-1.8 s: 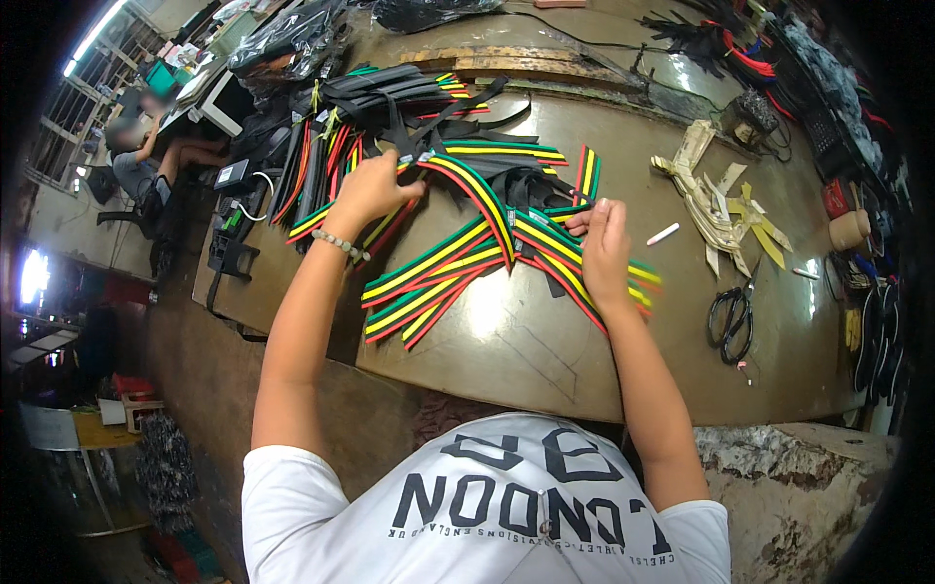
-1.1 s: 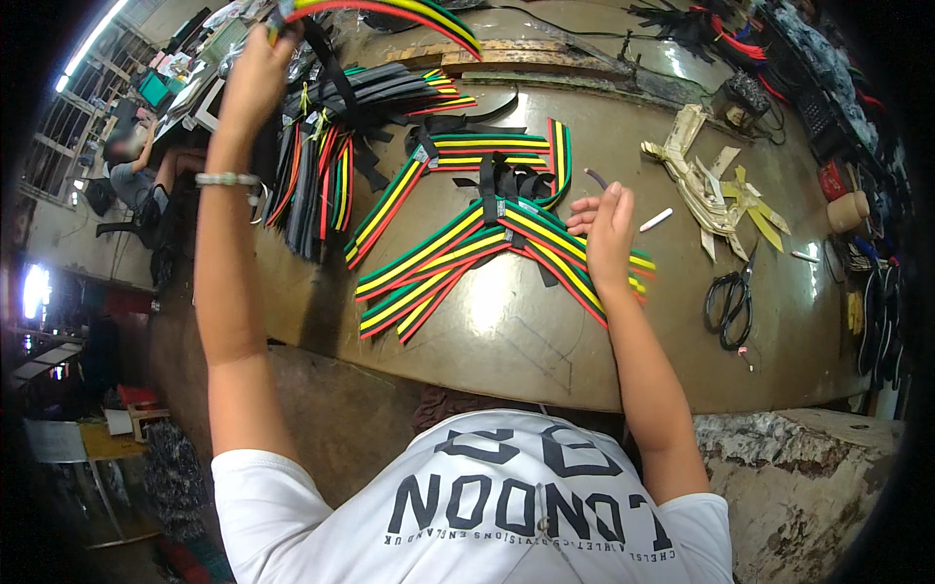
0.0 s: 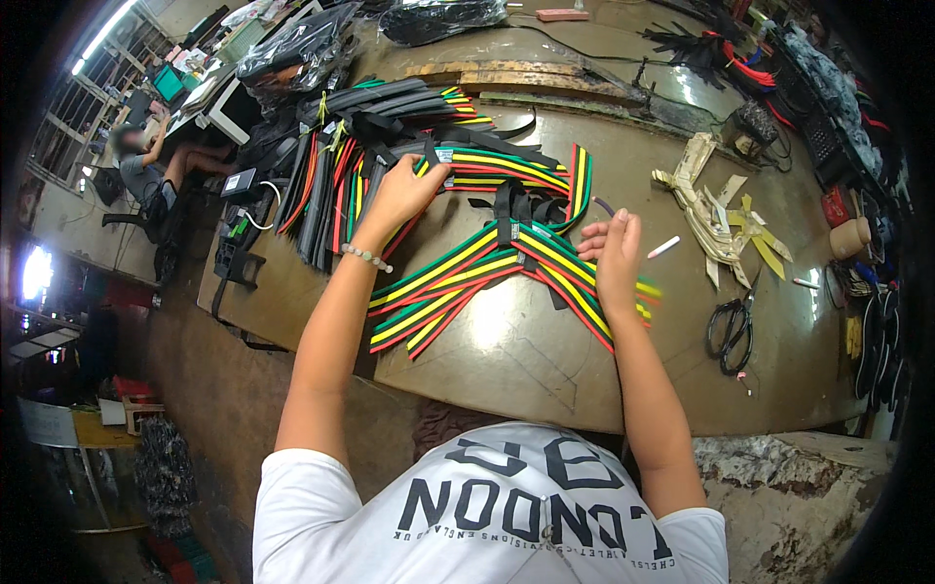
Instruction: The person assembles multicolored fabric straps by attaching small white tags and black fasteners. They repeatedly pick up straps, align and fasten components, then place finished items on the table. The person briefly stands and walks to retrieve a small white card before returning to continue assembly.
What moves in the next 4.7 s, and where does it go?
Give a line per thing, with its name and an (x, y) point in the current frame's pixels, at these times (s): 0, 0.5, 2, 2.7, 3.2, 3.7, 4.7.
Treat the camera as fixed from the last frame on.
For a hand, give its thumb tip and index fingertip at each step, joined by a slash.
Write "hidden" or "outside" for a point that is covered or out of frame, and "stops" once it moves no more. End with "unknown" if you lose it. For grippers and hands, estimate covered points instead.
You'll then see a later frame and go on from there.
small dark hand tool: hidden (602, 207) (604, 206) (605, 206) (605, 207) (606, 206) (602, 247)
green, yellow and red striped strap: (435, 155) (427, 155) (397, 116) (427, 144) (422, 154) (434, 165) hidden
striped strap with black backing: hidden hidden hidden (445, 169) (439, 175) (433, 179) (432, 140)
green, yellow and red striped strap: (505, 231) (505, 231) (505, 231) (505, 231) (505, 231) (505, 231) (508, 259)
left hand: (452, 170)/(416, 162) (447, 165)/(417, 170) (408, 141)/(391, 155) (435, 168)/(422, 183) (429, 178)/(430, 177) (461, 209)/(428, 168) (497, 270)/(493, 230)

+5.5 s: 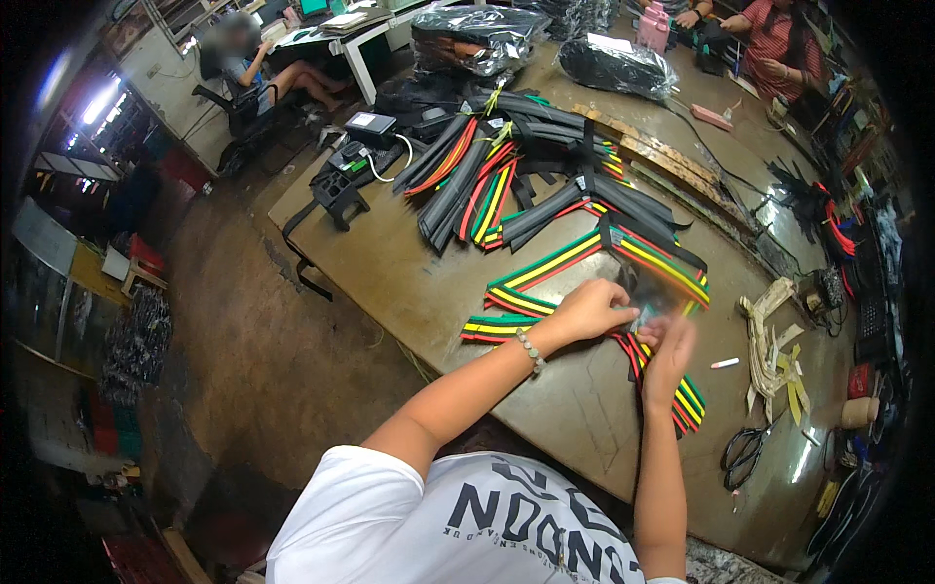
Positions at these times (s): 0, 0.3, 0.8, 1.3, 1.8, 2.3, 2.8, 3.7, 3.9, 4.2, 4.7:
folded white paper slip: hidden hidden hidden hidden hidden hidden hidden (266, 71) (238, 151) (219, 221) (236, 321)
green, yellow and red striped strap: (640, 317) (629, 316) (615, 312) (612, 317) (629, 341) hidden hidden hidden hidden hidden hidden
left hand: (631, 317)/(616, 308) (624, 305)/(615, 306) (610, 294)/(600, 301) (585, 265)/(580, 275) (468, 254)/(452, 177) (144, 340)/(116, 332) (112, 262)/(91, 256) (231, 291)/(232, 294) (213, 254)/(211, 246) (205, 214)/(224, 202) (222, 313)/(262, 276)
right hand: (680, 321)/(664, 323) (662, 316)/(651, 320) (641, 308)/(641, 319) (656, 310)/(646, 317) (672, 354)/(672, 359) (521, 168)/(537, 159) (289, 74)/(297, 53) (265, 78)/(275, 71) (243, 153)/(249, 146) (220, 225)/(224, 211) (238, 344)/(274, 319)

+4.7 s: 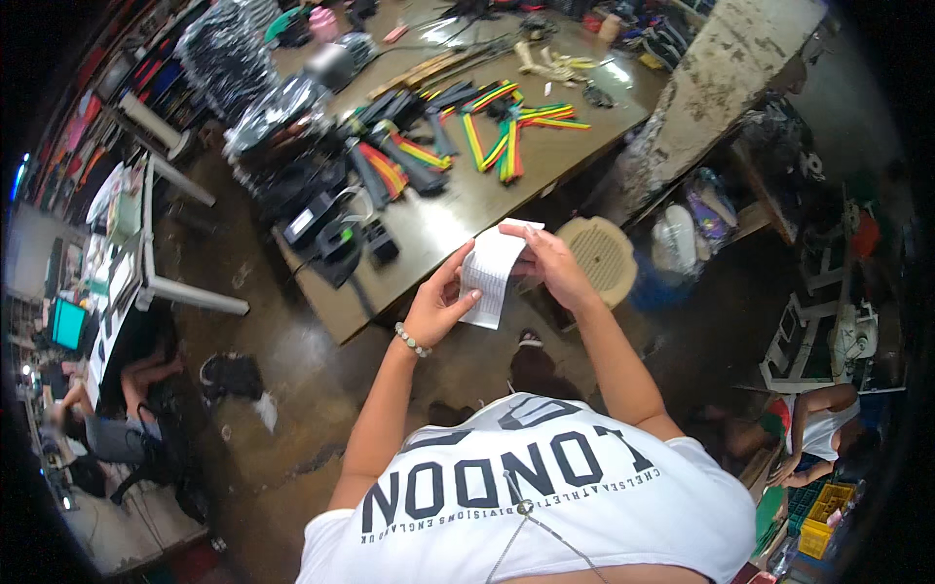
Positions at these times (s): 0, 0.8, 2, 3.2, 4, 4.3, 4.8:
folded white paper slip: (492, 273) (536, 94) (550, 27) (565, 42) (536, 52) (536, 42) (532, 26)
left hand: (479, 299)/(464, 243) (510, 110)/(505, 106) (546, 48)/(542, 51) (549, 59)/(547, 63) (532, 63)/(528, 68) (533, 52)/(530, 56) (535, 41)/(532, 43)
right hand: (525, 231)/(499, 233) (555, 125)/(544, 107) (564, 52)/(555, 56) (571, 50)/(568, 55) (530, 33)/(528, 32) (536, 27)/(531, 23) (538, 27)/(536, 26)

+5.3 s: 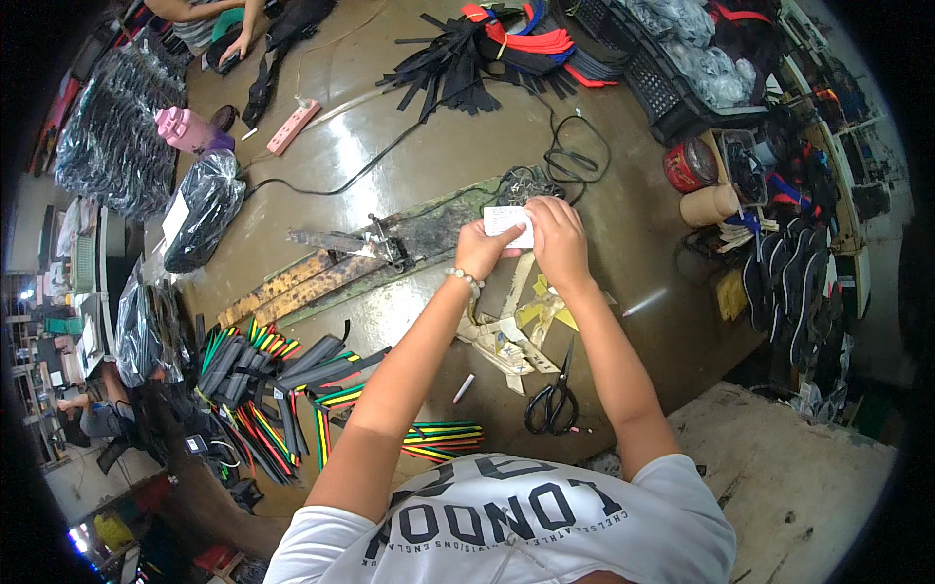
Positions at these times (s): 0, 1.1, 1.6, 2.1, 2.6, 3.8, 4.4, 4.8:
small dark hand tool: hidden hidden hidden hidden hidden hidden (482, 394) (462, 414)
left hand: (520, 227)/(519, 221) (521, 227)/(519, 223) (451, 395)/(447, 381) (365, 519)/(366, 520) (424, 514)/(427, 518) (362, 468)/(350, 454) (370, 450)/(352, 439) (402, 425)/(393, 411)
right hand: (534, 218)/(530, 206) (527, 232)/(525, 209) (546, 353)/(549, 352) (514, 490)/(514, 489) (463, 489)/(474, 484) (444, 496)/(451, 490) (472, 403)/(476, 391) (458, 421)/(462, 413)

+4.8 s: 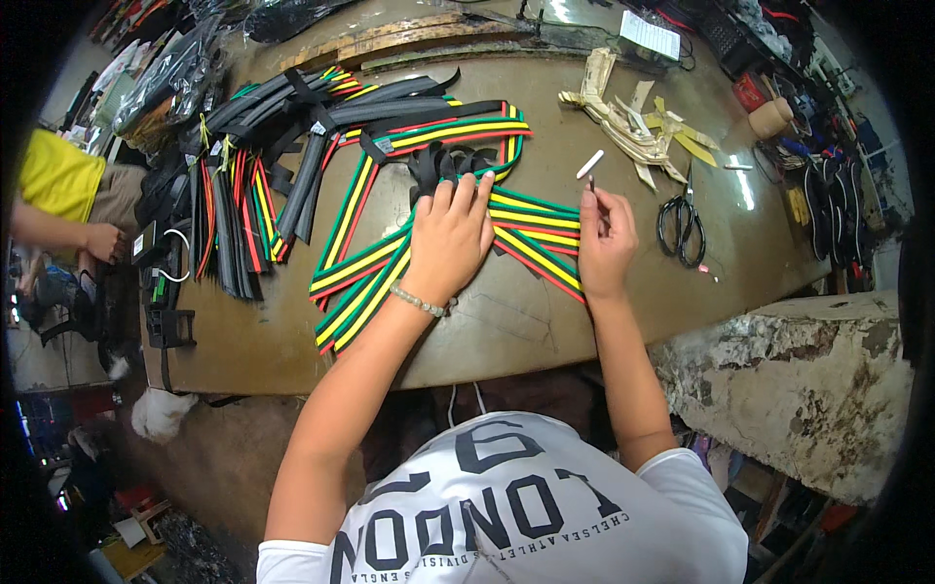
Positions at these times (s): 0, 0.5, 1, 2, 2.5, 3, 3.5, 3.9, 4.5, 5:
small dark hand tool: (592, 185) (605, 182) (703, 217) (674, 205) (657, 199) (468, 179) (450, 189) (436, 198) (457, 225) (470, 204)
green, yellow and red striped strap: (447, 204) (447, 204) (447, 204) (447, 204) (444, 208) (447, 207) (432, 193) (432, 208) (431, 210) (444, 211)
left hand: (484, 219)/(484, 182) (493, 351)/(502, 339) (493, 349)/(490, 332) (465, 415)/(477, 406) (454, 231)/(428, 200) (446, 231)/(426, 205) (421, 214)/(415, 211) (422, 217)/(413, 222) (413, 224)/(406, 227) (485, 332)/(479, 326)
right hand: (585, 197)/(588, 192) (600, 191)/(598, 184) (703, 223)/(700, 224) (696, 219)/(698, 213) (662, 208)/(662, 196) (480, 179)/(476, 177) (636, 118)/(621, 113) (446, 195)/(447, 196) (435, 214)/(443, 212) (471, 206)/(475, 203)

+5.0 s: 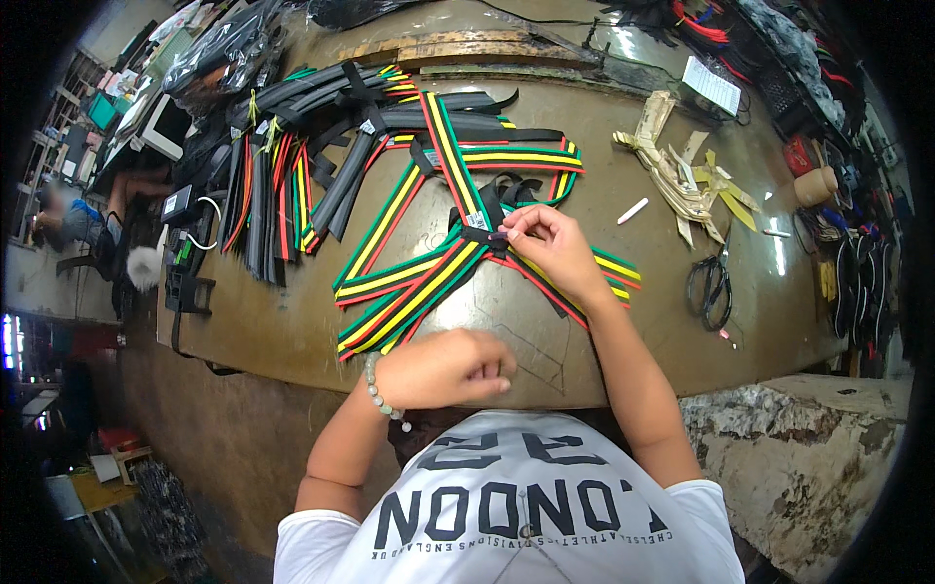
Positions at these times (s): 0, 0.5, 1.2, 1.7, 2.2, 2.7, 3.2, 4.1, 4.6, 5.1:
small dark hand tool: (508, 231) (570, 203) (616, 165) (541, 220) (618, 194) hidden hidden hidden (522, 231) (509, 235)
green, yellow and red striped strap: (481, 235) (476, 224) (409, 159) stops
green, yellow and red striped strap: (503, 235) (503, 235) (503, 235) (503, 215) (516, 201) (373, 15) (498, 186) stops
green, yellow and red striped strap: hidden hidden (506, 251) (506, 251) (506, 251) (479, 266) (490, 244) stops
left hand: (500, 363)/(495, 356) (448, 209)/(480, 185) (424, 185)/(402, 155) (500, 226)/(480, 205) (496, 189)/(482, 190) (359, 13)/(364, 28) (487, 222)/(471, 226) (484, 242)/(491, 219) (496, 228)/(486, 229) (484, 229)/(478, 235)
right hand: (508, 233)/(513, 231) (582, 188)/(576, 188) (622, 178)/(615, 179) (530, 214)/(530, 217) (622, 206)/(611, 200) (497, 240)/(503, 235) (714, 247)/(708, 247) (526, 195)/(518, 199) (527, 230)/(528, 231) (511, 233)/(516, 243)

